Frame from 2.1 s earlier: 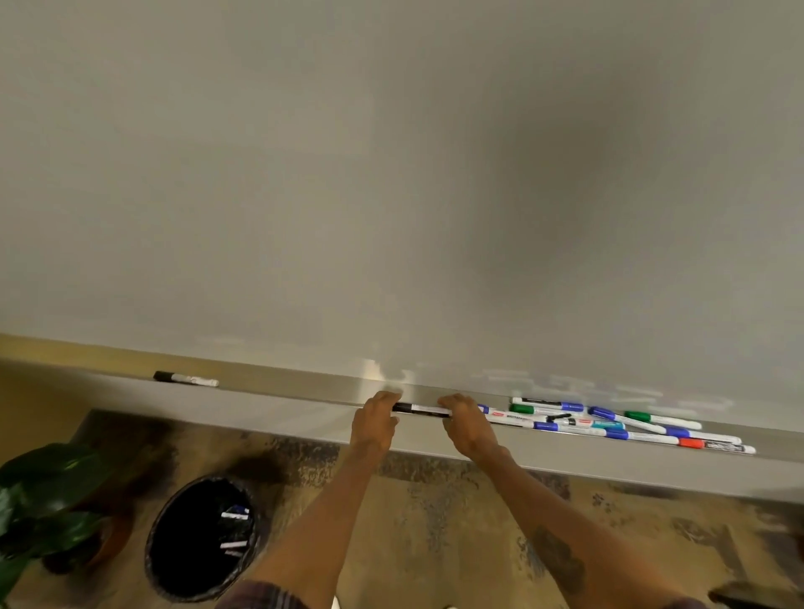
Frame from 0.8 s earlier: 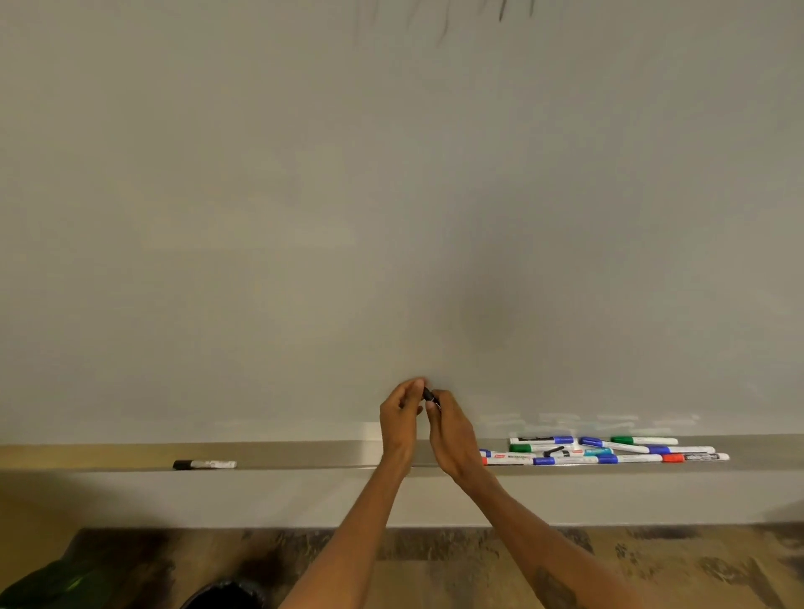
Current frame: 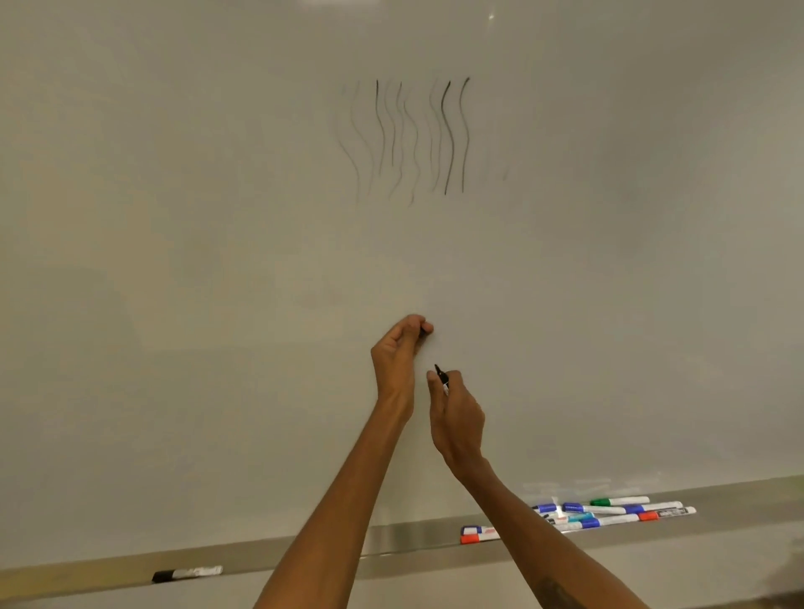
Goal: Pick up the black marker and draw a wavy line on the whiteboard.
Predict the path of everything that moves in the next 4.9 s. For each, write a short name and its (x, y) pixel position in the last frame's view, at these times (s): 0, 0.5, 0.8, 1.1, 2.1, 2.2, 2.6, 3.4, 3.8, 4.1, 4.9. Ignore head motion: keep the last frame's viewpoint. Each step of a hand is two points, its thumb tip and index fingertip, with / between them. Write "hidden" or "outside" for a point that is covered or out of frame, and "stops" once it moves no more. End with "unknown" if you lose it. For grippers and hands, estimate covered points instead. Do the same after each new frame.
black marker: (445, 380) (473, 232) (450, 197) (494, 160) (506, 158) (512, 187) (540, 121) (549, 132) (530, 211) (480, 249) (362, 320)
black marker cap: (423, 331) (361, 220) (306, 169) (312, 171) (316, 176) (316, 176) (316, 175) (317, 176) (319, 176) (309, 191) (314, 302)
left hand: (415, 323)/(426, 324) (367, 214)/(365, 201) (308, 167)/(308, 149) (308, 164)/(301, 131) (320, 170)/(317, 150) (320, 171)/(316, 150) (319, 170)/(312, 141) (318, 171)/(318, 150) (319, 171)/(326, 166) (310, 192)/(316, 187) (297, 296)/(306, 290)
right hand: (436, 374)/(436, 385) (461, 231)/(461, 212) (445, 186)/(442, 160) (497, 144)/(478, 132) (500, 155)/(504, 138) (501, 178)/(503, 166) (534, 113)/(536, 94) (541, 123)/(546, 104) (523, 202)/(523, 186) (468, 245)/(462, 236) (364, 317)/(353, 314)

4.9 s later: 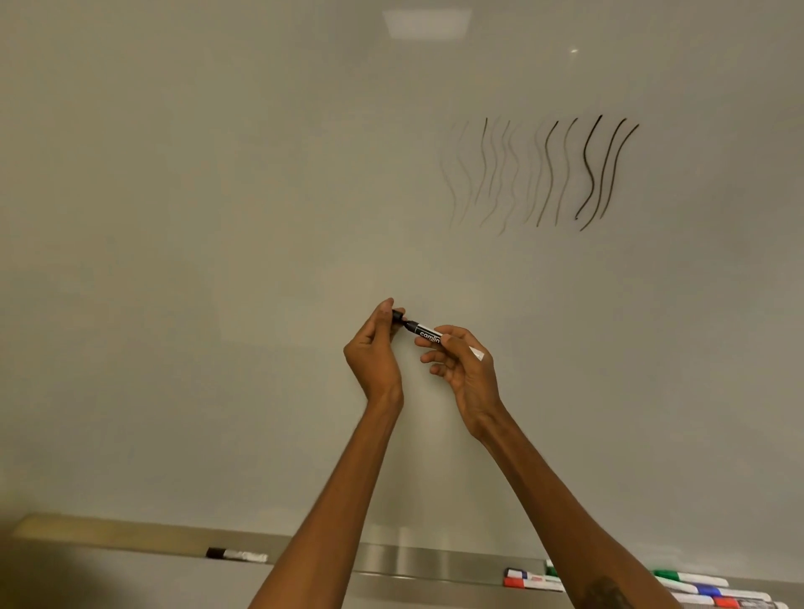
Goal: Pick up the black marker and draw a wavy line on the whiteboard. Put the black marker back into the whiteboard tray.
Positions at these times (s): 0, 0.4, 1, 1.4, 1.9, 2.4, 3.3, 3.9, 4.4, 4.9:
black marker: (440, 339) (429, 350) (399, 350) (358, 377) (269, 455) (246, 522) (243, 548) stops
black marker cap: (397, 316) (379, 329) (369, 338) (332, 368) (245, 448) (223, 519) (223, 546) stops
left hand: (385, 310)/(393, 304) (366, 325)/(374, 320) (354, 331)/(362, 324) (313, 364)/(321, 359) (228, 444)/(231, 445) (199, 539)/(208, 520) (211, 546)/(210, 533) (342, 531)/(349, 525) (461, 556)/(465, 553) (512, 578)/(513, 578)
right hand: (445, 337)/(433, 332) (433, 347)/(422, 345) (402, 349)/(393, 345) (358, 380)/(351, 379) (293, 464)/(293, 458) (270, 532)/(268, 523) (277, 554)/(269, 550) (388, 536)/(381, 525) (527, 565)/(520, 550) (588, 602)/(582, 581)

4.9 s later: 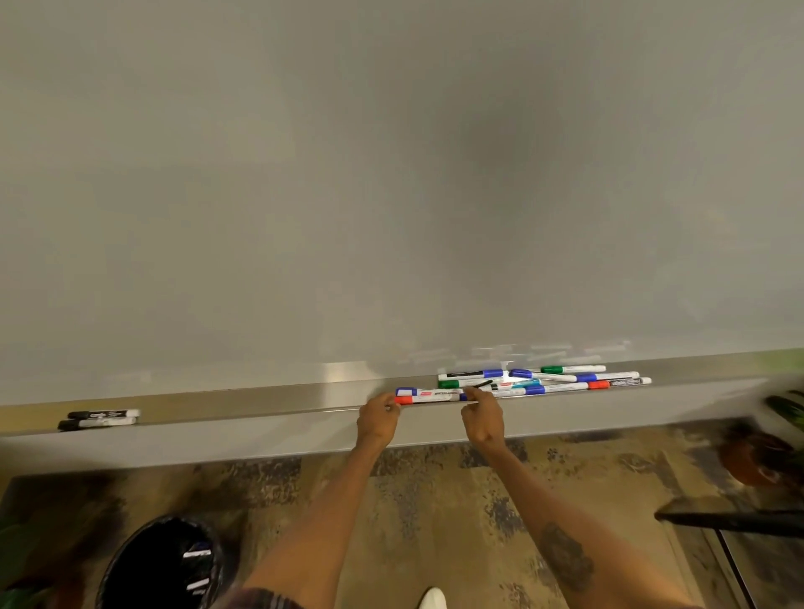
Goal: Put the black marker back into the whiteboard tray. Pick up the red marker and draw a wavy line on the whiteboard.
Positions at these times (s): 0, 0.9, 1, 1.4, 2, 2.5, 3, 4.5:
red marker: (428, 399) (427, 399) (426, 398) (418, 383) (386, 326) (343, 279) (328, 188) hidden
red marker cap: (403, 399) (403, 400) (403, 399) (401, 378) (381, 309) (341, 251) (204, 84) outside
left hand: (396, 402)/(399, 399) (397, 402)/(396, 394) (396, 399)/(399, 395) (392, 373)/(395, 375) (369, 303)/(380, 297) (312, 234)/(339, 247) (115, 41)/(178, 58) unknown
right hand: (470, 409)/(468, 391) (449, 417)/(455, 393) (447, 418)/(453, 394) (416, 386)/(421, 367) (370, 321)/(373, 314) (325, 265)/(339, 279) (310, 183)/(299, 164) unknown

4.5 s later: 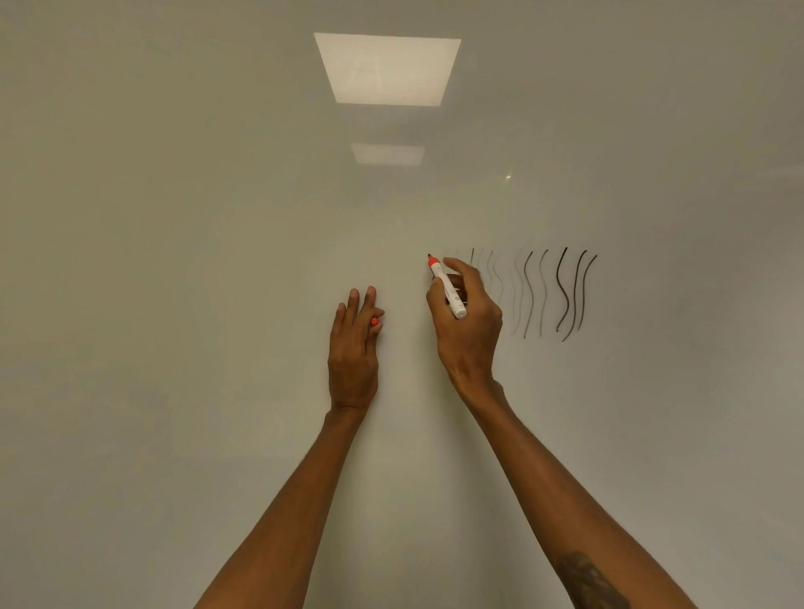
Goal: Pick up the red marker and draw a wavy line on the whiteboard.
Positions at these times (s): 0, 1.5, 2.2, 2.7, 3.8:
red marker: (447, 286) (442, 376) (429, 402) (415, 414) (244, 590)
red marker cap: (374, 321) (369, 316) (383, 376) (382, 399) (217, 582)
left hand: (374, 322)/(363, 293) (371, 320)/(369, 302) (369, 374)/(371, 363) (364, 398)/(371, 387) (198, 586)/(204, 576)
right hand: (440, 280)/(444, 265) (442, 374)/(435, 361) (437, 400)/(420, 392) (419, 412)/(410, 407) (271, 608)/(266, 602)

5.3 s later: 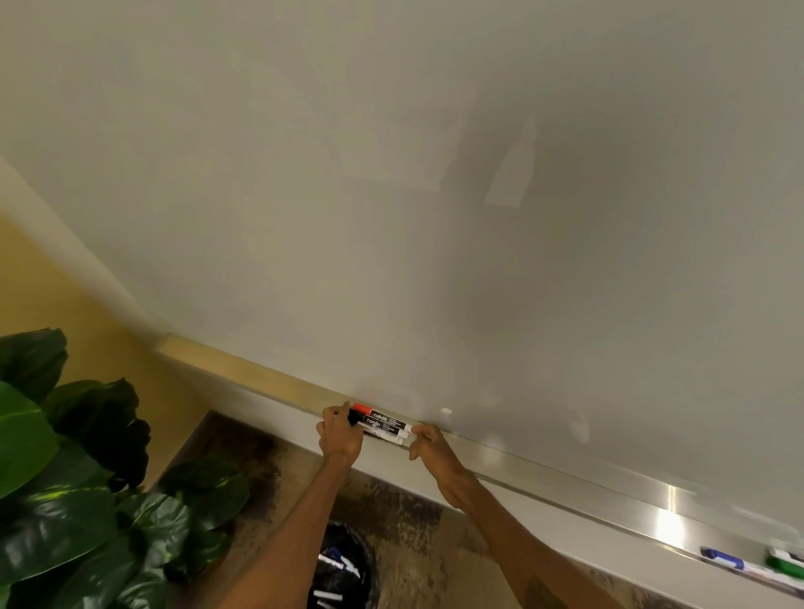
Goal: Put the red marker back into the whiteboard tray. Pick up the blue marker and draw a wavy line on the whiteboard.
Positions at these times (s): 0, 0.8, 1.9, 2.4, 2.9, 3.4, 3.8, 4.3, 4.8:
blue marker: (751, 569) (751, 569) (760, 573) (755, 548) (800, 521) outside outside outside outside
blue marker cap: (722, 558) (722, 558) (720, 558) (720, 534) (773, 497) outside outside outside outside
left hand: (352, 425)/(346, 403) (503, 463)/(499, 441) (736, 573)/(750, 583) (743, 549)/(734, 539) outside outside outside unknown
right hand: (414, 458)/(412, 438) (568, 484)/(558, 467) outside outside outside outside outside unknown

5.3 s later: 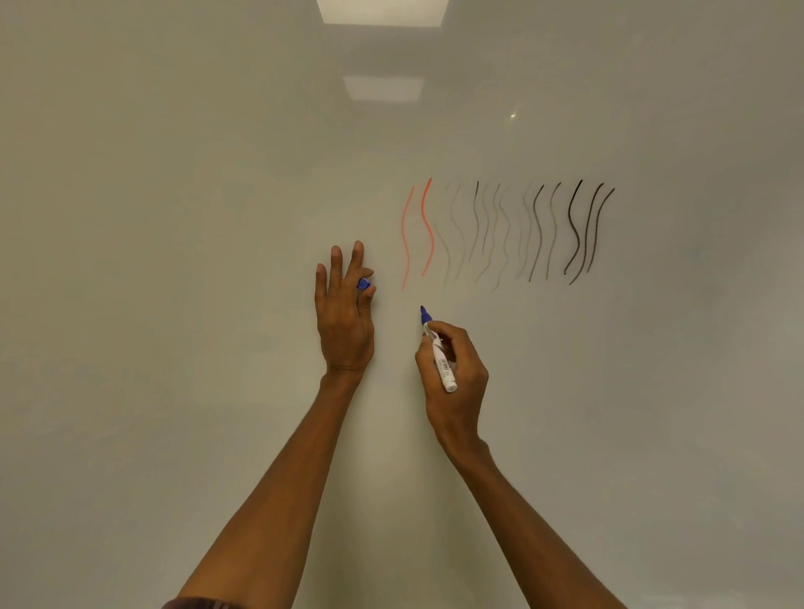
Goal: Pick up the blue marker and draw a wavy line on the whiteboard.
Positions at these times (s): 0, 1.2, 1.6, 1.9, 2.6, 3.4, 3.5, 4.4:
blue marker: (438, 350) (441, 351) (446, 405) (430, 400) (402, 433) (356, 454) (330, 472) outside
blue marker cap: (363, 285) (366, 288) (366, 291) (357, 352) (353, 407) (326, 442) (311, 462) outside
left hand: (369, 281)/(359, 258) (371, 285)/(371, 281) (369, 295)/(369, 287) (355, 350)/(351, 334) (337, 406)/(340, 397) (306, 441)/(313, 430) (293, 455)/(300, 444) outside
right hand: (423, 343)/(432, 328) (434, 350)/(435, 331) (435, 401)/(432, 383) (427, 396)/(419, 387) (412, 427)/(390, 423) (361, 457)/(349, 455) (346, 478)/(337, 476) outside

